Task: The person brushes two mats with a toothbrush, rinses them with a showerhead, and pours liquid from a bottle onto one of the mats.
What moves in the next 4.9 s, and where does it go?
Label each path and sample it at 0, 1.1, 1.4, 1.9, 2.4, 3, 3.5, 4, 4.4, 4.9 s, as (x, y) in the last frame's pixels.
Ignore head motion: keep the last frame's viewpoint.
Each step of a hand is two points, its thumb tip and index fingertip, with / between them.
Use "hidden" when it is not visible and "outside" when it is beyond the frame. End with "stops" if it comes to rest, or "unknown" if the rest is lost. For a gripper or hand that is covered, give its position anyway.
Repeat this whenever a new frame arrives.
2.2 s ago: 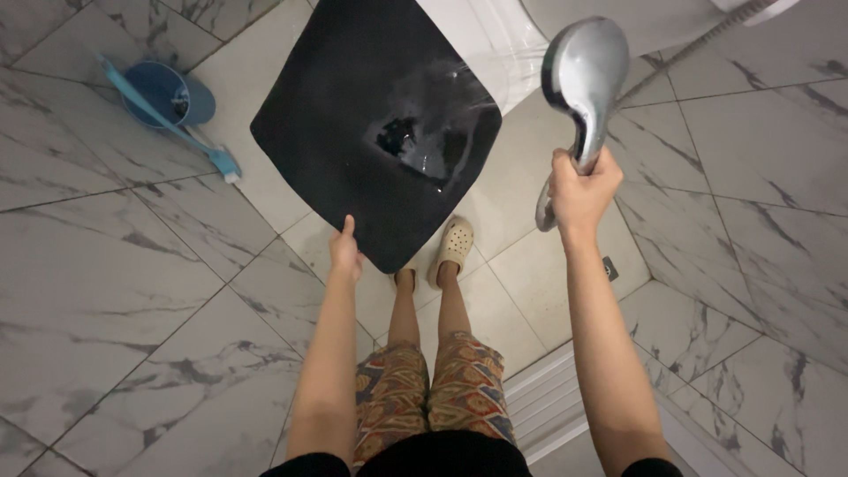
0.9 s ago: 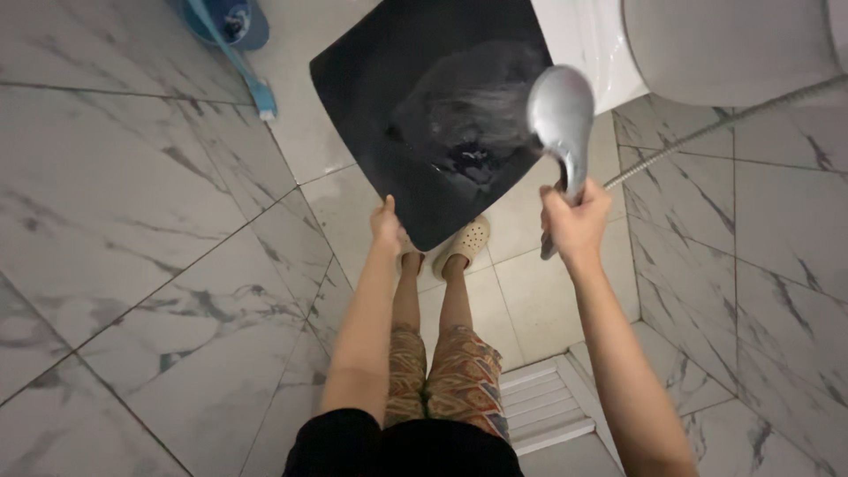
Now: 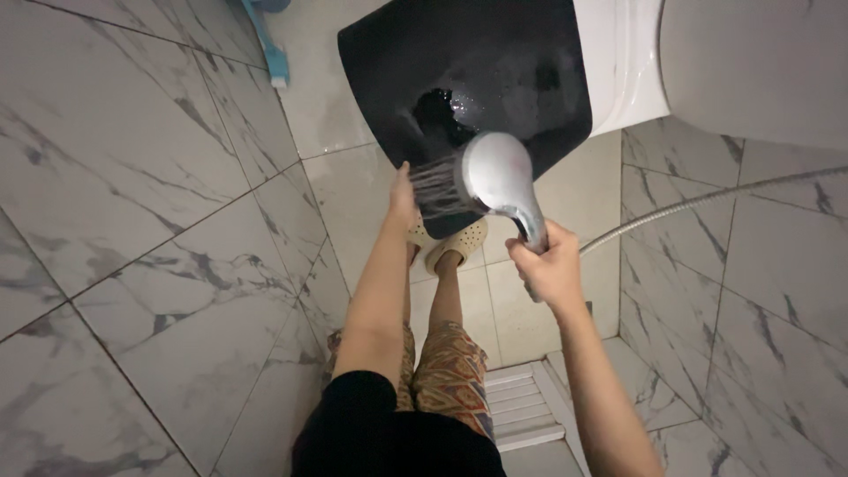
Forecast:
pink bear mat with black backing: (461, 90) (466, 95) (465, 94) (465, 90) (460, 82) (474, 62) (485, 55) (478, 56) (509, 57) (494, 56)
chrome handheld showerhead: (509, 193) (644, 97) (671, 90) (717, 124) (689, 152) (636, 263) (645, 252) (671, 243) (702, 232) (712, 214)
left hand: (406, 160)/(420, 163) (408, 161)/(400, 161) (407, 163)/(400, 161) (410, 164)/(399, 161) (413, 163)/(384, 156) (450, 135)/(429, 115) (565, 119)/(590, 91) (577, 106)/(589, 102) (622, 155)/(629, 151) (581, 146)/(596, 126)
right hand: (513, 241)/(522, 245) (592, 155)/(597, 165) (623, 149)/(630, 162) (656, 177)/(659, 189) (640, 201)/(643, 215) (609, 272)/(607, 286) (620, 263)/(622, 270) (638, 262)/(640, 269) (657, 255)/(659, 261) (662, 237)/(666, 244)

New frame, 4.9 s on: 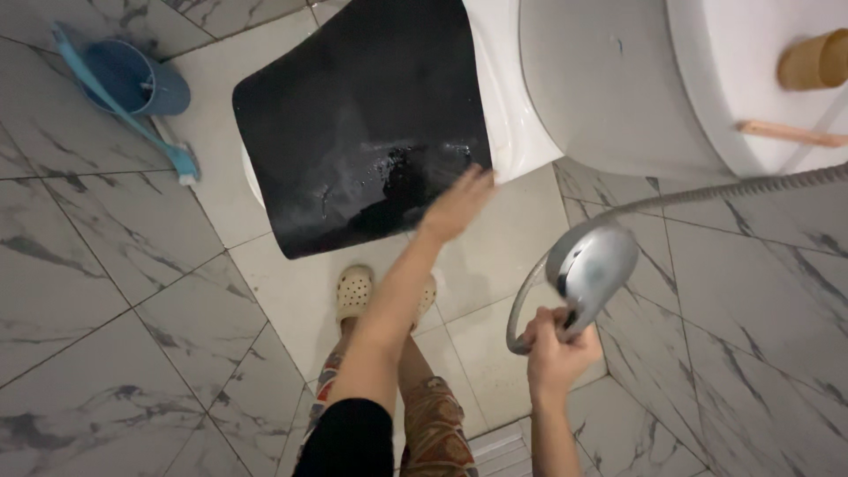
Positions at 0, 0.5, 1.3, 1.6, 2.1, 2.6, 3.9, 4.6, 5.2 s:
chrome handheld showerhead: (588, 278) (617, 225) (548, 220) (456, 262) (404, 240) (370, 206) (377, 41) (424, 128) (442, 163)
left hand: (478, 203)/(489, 180) (372, 186)/(352, 146) (308, 200)/(277, 157) (302, 207)/(263, 164) (285, 210)/(255, 181) (298, 198)/(282, 193) (306, 205)/(292, 150) (301, 202)/(286, 148) (327, 25)/outside
right hand: (542, 310)/(547, 319) (556, 270)/(562, 280) (501, 271)/(506, 280) (437, 306)/(443, 317) (389, 290)/(392, 301) (357, 267)/(362, 276) (365, 123)/(369, 137) (398, 196)/(411, 215) (422, 216)/(432, 214)

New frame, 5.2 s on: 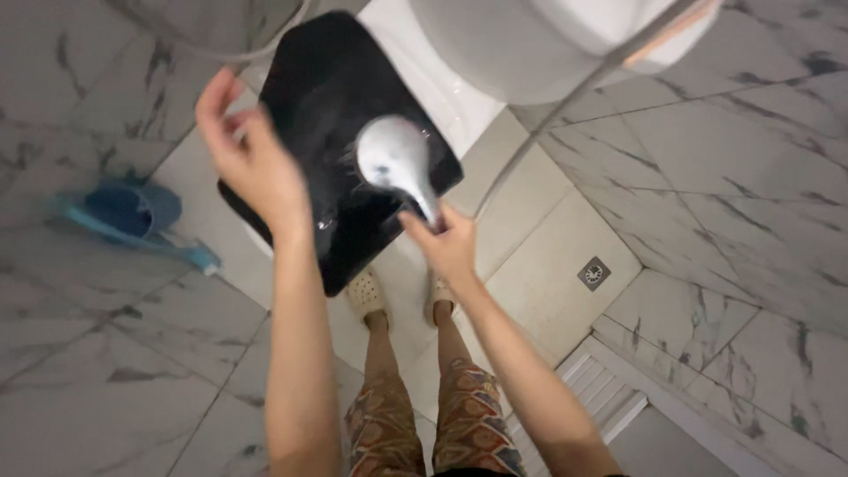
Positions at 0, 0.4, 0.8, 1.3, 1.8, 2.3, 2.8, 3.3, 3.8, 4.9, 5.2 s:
pink bear mat with black backing: (339, 152) (339, 152) (339, 152) (339, 152) (339, 152) (339, 152) (339, 152) (339, 152) (339, 152) (336, 155) (333, 169)
chrome handheld showerhead: (403, 170) (403, 186) (413, 179) (423, 191) (459, 192) (478, 165) (478, 168) (505, 122) (469, 112) (432, 195) (436, 225)
peach toothbrush: (665, 34) (694, 15) (684, 9) (675, 24) outside outside outside outside stops
left hand: (271, 117)/(252, 89) (675, 78)/(685, 68) (648, 51)/(651, 55) (575, 129)/(590, 111) outside outside outside (338, 141)/(338, 151) (353, 108)/(305, 99) (324, 254)/(318, 256) (366, 276)/(350, 271)
right hand: (406, 217)/(413, 211) (408, 228)/(414, 220) (413, 227)/(421, 227) (447, 241)/(457, 236) (468, 231)/(484, 234) (493, 199)/(508, 200) (496, 203)/(515, 205) (508, 164)/(509, 159) (475, 143)/(478, 142) (433, 230)/(440, 232) (439, 258)/(443, 259)

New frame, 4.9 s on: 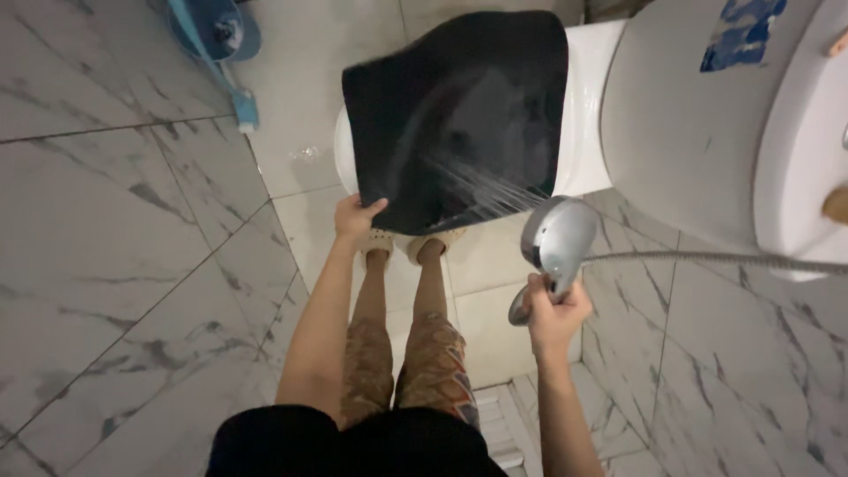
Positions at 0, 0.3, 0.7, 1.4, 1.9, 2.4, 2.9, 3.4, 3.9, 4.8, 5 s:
pink bear mat with black backing: (456, 126) (443, 135) (443, 142) (442, 139) (441, 139) (442, 142) (442, 141) (443, 142) (445, 144) (442, 135) (457, 132)
chrome handheld showerhead: (558, 249) (542, 274) (539, 267) (482, 227) (492, 173) (612, 190) (648, 123) (689, 112) (695, 202) (582, 233) (543, 264)
left hand: (385, 202)/(375, 198) (406, 245)/(392, 229) (396, 245)/(381, 237) (390, 247)/(379, 252) (393, 243)/(389, 244) (392, 243)/(387, 251) (390, 243)/(386, 245) (390, 243)/(387, 245) (389, 245)/(385, 245) (381, 190)/(382, 193) (388, 176)/(392, 178)
right hand: (536, 276)/(542, 283) (523, 300)/(528, 305) (512, 298)/(514, 303) (461, 263)/(468, 274) (459, 220)/(467, 231) (563, 233)/(569, 244) (594, 175)/(599, 183) (631, 148)/(639, 167) (635, 231)/(641, 243) (553, 276)/(563, 283) (539, 310)/(548, 301)

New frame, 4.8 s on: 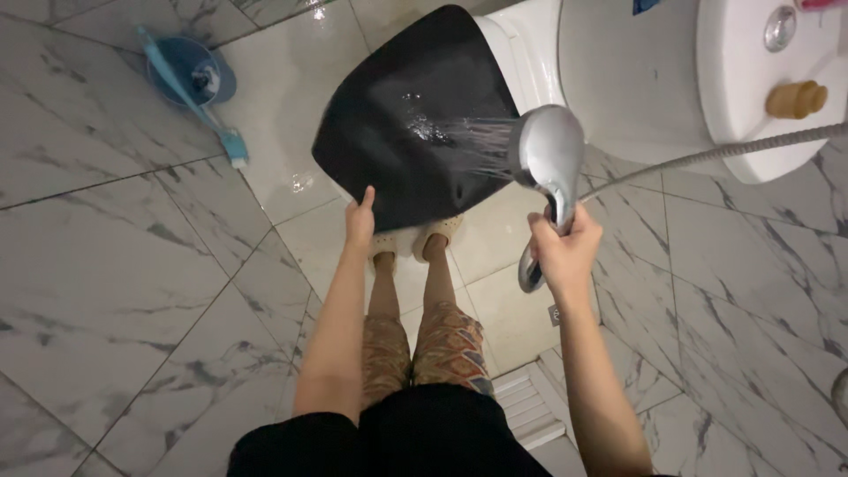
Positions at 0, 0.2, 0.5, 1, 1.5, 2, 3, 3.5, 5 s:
pink bear mat with black backing: (416, 126) (429, 119) (452, 112) (510, 191) (524, 298) (532, 336) (450, 357) (447, 364) (362, 404)
chrome handheld showerhead: (551, 172) (525, 208) (561, 243) (613, 286) (618, 383) (631, 392) (610, 383) (621, 404) (620, 306)
left hand: (371, 187)/(373, 192) (374, 171)/(379, 175) (446, 172)/(434, 163) (514, 212)/(500, 199) (550, 291)/(538, 278) (548, 298)/(527, 300) (420, 374)/(418, 370) (414, 378)/(413, 378) (342, 460)/(320, 445)
right hand: (536, 216)/(546, 220) (531, 250)/(536, 241) (554, 281)/(561, 281) (604, 332)/(611, 324) (633, 421)/(641, 409) (627, 432)/(635, 421) (601, 403)/(607, 409) (605, 435)/(612, 440) (605, 340)/(610, 344)

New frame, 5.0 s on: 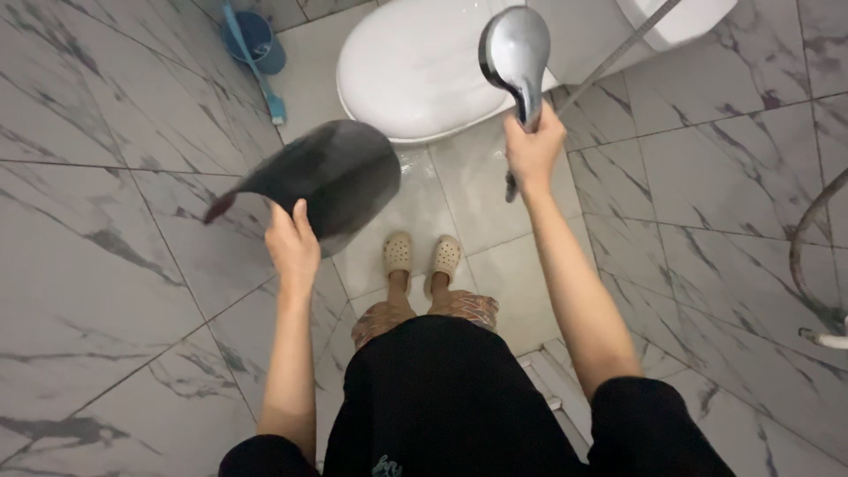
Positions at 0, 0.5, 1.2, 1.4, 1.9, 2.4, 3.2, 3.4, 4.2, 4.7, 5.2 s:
pink bear mat with black backing: (325, 179) (311, 208) (339, 156) (358, 122) (403, 58) (412, 78) stops
chrome handheld showerhead: (519, 73) (550, 36) (572, 132) (574, 127) (531, 112) (508, 125) (510, 129) (499, 128) (586, 150) (652, 231) (718, 260)
left hand: (300, 202)/(285, 193) (276, 209)/(262, 199) (336, 142)/(320, 142) (382, 92)/(380, 96) (444, 12)/outside (447, 48)/(442, 58) (420, 124)/(412, 89) (416, 114)/(414, 100) (583, 200)/(580, 212) (665, 248)/(669, 248) (736, 276)/(734, 272)
right hand: (515, 114)/(520, 120) (531, 60)/(547, 74) (557, 158)/(567, 172) (556, 155)/(567, 170) (513, 133)/(519, 142) (497, 137)/(502, 141) (493, 145)/(499, 147) (491, 140)/(500, 142) (583, 181)/(628, 175) (830, 384)/(833, 381) outside/(837, 327)

